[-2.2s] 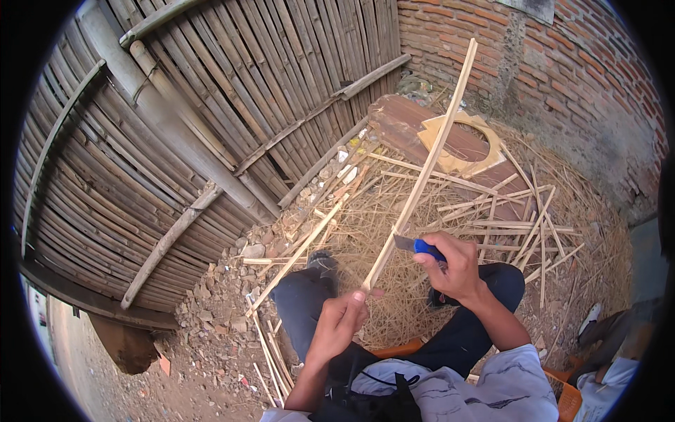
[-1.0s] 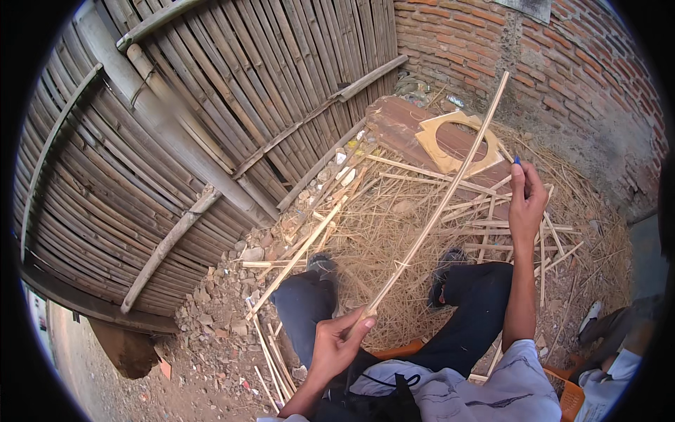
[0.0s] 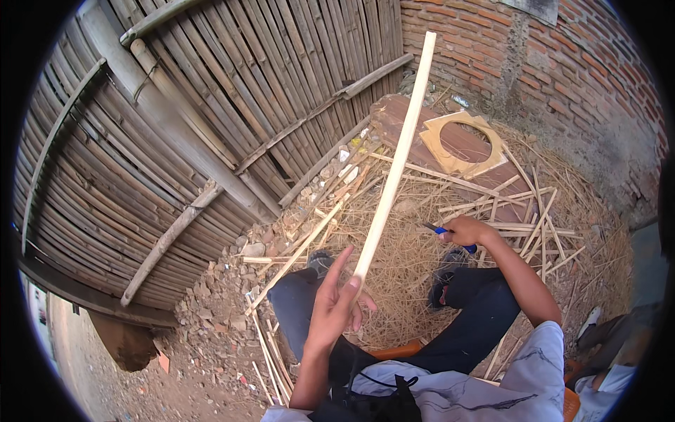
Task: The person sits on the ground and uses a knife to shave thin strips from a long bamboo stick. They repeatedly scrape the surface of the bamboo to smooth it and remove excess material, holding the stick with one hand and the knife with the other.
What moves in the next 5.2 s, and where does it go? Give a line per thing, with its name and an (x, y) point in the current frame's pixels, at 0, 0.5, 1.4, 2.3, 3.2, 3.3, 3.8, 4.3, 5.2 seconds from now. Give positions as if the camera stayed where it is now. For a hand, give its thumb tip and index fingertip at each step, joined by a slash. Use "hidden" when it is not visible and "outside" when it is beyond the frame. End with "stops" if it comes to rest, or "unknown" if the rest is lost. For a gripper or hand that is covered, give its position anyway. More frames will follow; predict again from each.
long flat bamboo strip: (399, 167) (403, 160) (425, 158) (405, 144) (419, 179) (408, 168) (428, 164) (417, 155) (429, 153)
blue-handled utility knife: (443, 231) (445, 223) (391, 268) (383, 272) (495, 170) (462, 190) (390, 264) (386, 269) (397, 252)
left hand: (355, 276)/(356, 256) (354, 279)/(359, 256) (376, 293)/(357, 271) (377, 282)/(357, 276) (369, 299)/(355, 288) (367, 293)/(352, 279) (368, 292)/(372, 276) (365, 282)/(374, 284) (370, 286)/(376, 273)
right hand: (441, 239)/(443, 236) (442, 229)/(447, 231) (391, 280)/(392, 259) (386, 282)/(387, 262) (478, 173)/(487, 162) (453, 197)/(461, 184) (389, 277)/(393, 255) (385, 279)/(392, 259) (392, 265)/(403, 247)

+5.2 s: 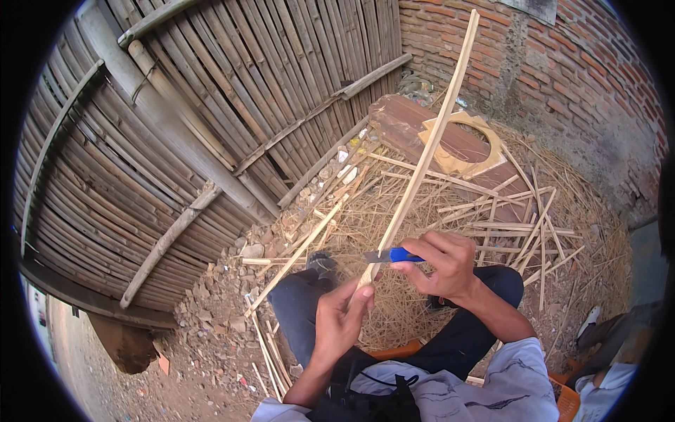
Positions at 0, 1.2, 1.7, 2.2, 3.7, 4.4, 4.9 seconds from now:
long flat bamboo strip: (428, 154) (426, 152) (430, 156) (439, 184) (425, 174) (412, 167) (421, 161)
blue-handled utility knife: (397, 254) (387, 273) (390, 270) (493, 160) (436, 201) (384, 271) (388, 267)
left hand: (370, 288)/(376, 274) (363, 289)/(373, 291) (368, 292)/(372, 277) (357, 312)/(366, 302) (367, 302)/(366, 287) (366, 294)/(357, 280) (368, 290)/(364, 282)
right hand: (392, 267)/(403, 249) (384, 285)/(393, 265) (390, 276)/(401, 257) (476, 168)/(484, 164) (428, 213)/(437, 204) (381, 284)/(388, 265) (386, 279)/(394, 260)

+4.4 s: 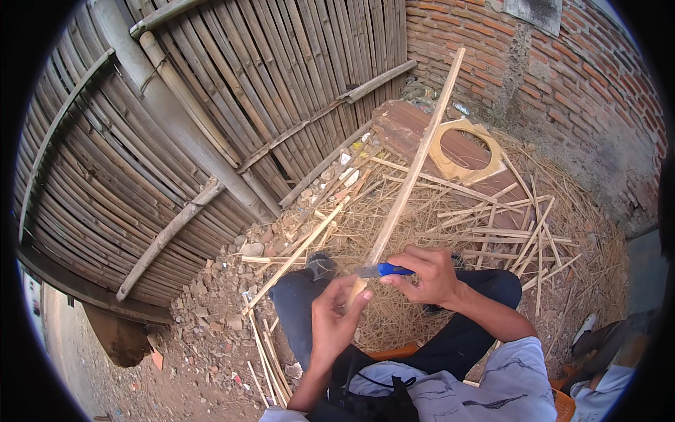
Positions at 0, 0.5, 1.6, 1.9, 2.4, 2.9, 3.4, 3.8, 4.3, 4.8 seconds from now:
long flat bamboo strip: (416, 169) (424, 163) (419, 162) (418, 164) (364, 200) (366, 186) (413, 205) (378, 198) (406, 197) (404, 176)
blue-handled utility knife: (386, 269) (391, 265) (393, 255) (392, 254) (479, 132) (440, 162) (467, 153) (472, 149) (446, 164) (424, 184)
left hand: (367, 292)/(359, 278) (370, 287)/(366, 280) (368, 287)/(368, 286) (363, 288)/(364, 287) (314, 306)/(330, 313) (332, 299)/(335, 291) (351, 311)/(350, 299) (339, 308)/(337, 296) (348, 307)/(352, 301) (355, 292)/(355, 286)
right hand: (383, 281)/(390, 263) (388, 277)/(397, 259) (389, 268)/(397, 252) (389, 262)/(397, 247) (468, 133)/(475, 134) (430, 169)/(434, 160) (452, 153)/(449, 152) (454, 150)/(452, 149) (431, 166)/(425, 168) (427, 190)/(423, 183)

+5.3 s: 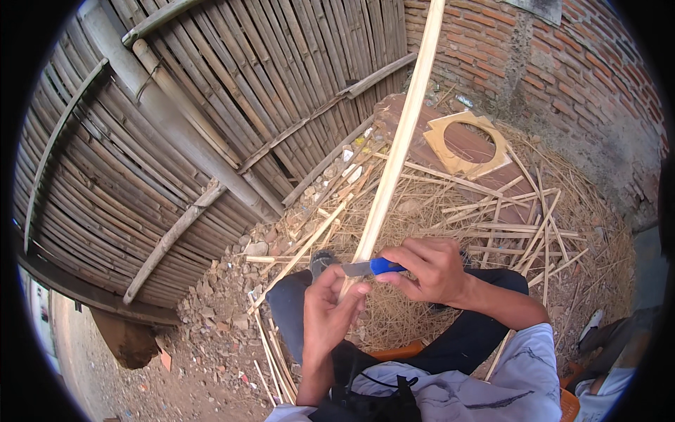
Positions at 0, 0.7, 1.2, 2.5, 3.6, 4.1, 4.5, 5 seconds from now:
long flat bamboo strip: (403, 137) (381, 140) (404, 170) (376, 146) (373, 169) (375, 152) (401, 178) (374, 143)
blue-handled utility knife: (379, 266) (367, 272) (467, 151) (363, 278) (436, 180) (363, 268) (458, 149) (360, 278)
left hand: (367, 282)/(362, 275) (360, 275)/(356, 276) (358, 302)/(361, 305) (366, 283)/(361, 282) (347, 293)/(349, 293) (359, 278)/(353, 274) (359, 304)/(353, 310) (359, 281)/(348, 280)
right hand: (378, 281)/(385, 257) (369, 282)/(375, 261) (453, 160)/(460, 154) (367, 287)/(369, 269) (421, 190)/(431, 180) (367, 279)/(370, 261) (440, 164)/(448, 158) (364, 289)/(368, 269)

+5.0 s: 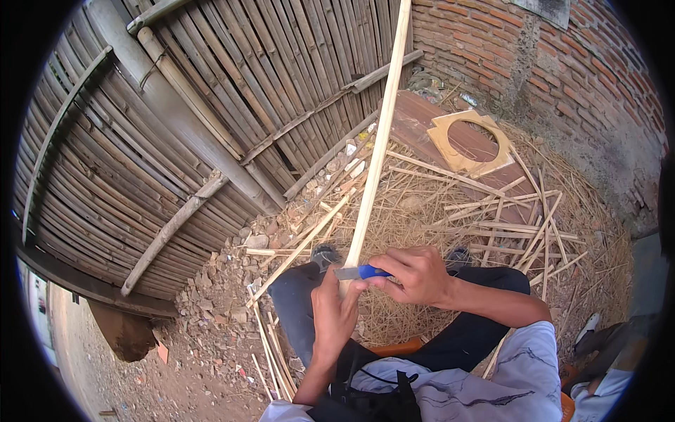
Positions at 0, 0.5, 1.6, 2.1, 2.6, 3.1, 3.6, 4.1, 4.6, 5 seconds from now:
long flat bamboo strip: (383, 137) (384, 149) (392, 147) (400, 188) (372, 182) (394, 182) (398, 183) (452, 187) (459, 185) (454, 189)
blue-handled utility knife: (366, 272) (396, 215) (375, 259) (467, 130) (451, 181) (444, 176) (454, 247) (409, 301) (401, 298) (401, 295)
left hand: (364, 275)/(352, 274) (357, 281)/(349, 289) (361, 274)/(356, 282) (353, 300)/(348, 313) (338, 299)/(341, 305) (347, 303)/(348, 308) (344, 315)/(345, 314) (376, 310)/(380, 310) (381, 305)/(385, 312) (381, 308)/(383, 296)
right hand: (369, 283)/(373, 264) (399, 219)/(406, 206) (374, 271)/(383, 254) (460, 138)/(464, 142) (449, 191)/(453, 182) (442, 185)/(447, 176) (444, 260)/(449, 245) (399, 311)/(410, 295) (392, 307)/(403, 294) (393, 303)/(405, 290)

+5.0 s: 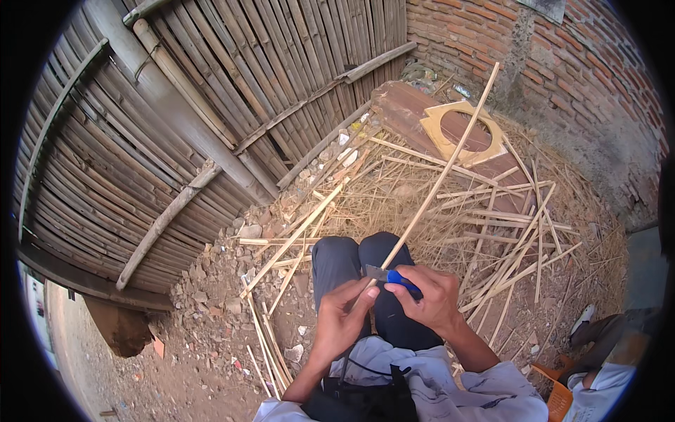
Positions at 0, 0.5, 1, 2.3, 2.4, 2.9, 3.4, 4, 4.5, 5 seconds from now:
long flat bamboo strip: (446, 171) (434, 184) (449, 173) (446, 181) (447, 181) (447, 185) (397, 199) (450, 173) (454, 163) (459, 166)
blue-handled utility knife: (394, 277) (492, 196) (398, 276) (401, 274) (399, 276) (413, 259) (508, 208) (480, 230) (420, 274) (411, 275)
left hand: (375, 291)/(377, 280) (357, 296)/(362, 283) (375, 293)/(372, 274) (378, 293)/(372, 281) (380, 293)/(374, 281) (372, 299)/(369, 292) (342, 288)/(341, 283) (365, 276)/(382, 284) (374, 279)/(387, 289) (393, 285)/(389, 284)
right hand: (386, 286)/(399, 273) (477, 201)/(483, 199) (387, 285)/(397, 270) (392, 282)/(402, 268) (390, 284)/(399, 270) (410, 260)/(420, 249) (501, 216)/(510, 206) (479, 234)/(481, 230) (409, 283)/(416, 264) (400, 285)/(411, 268)

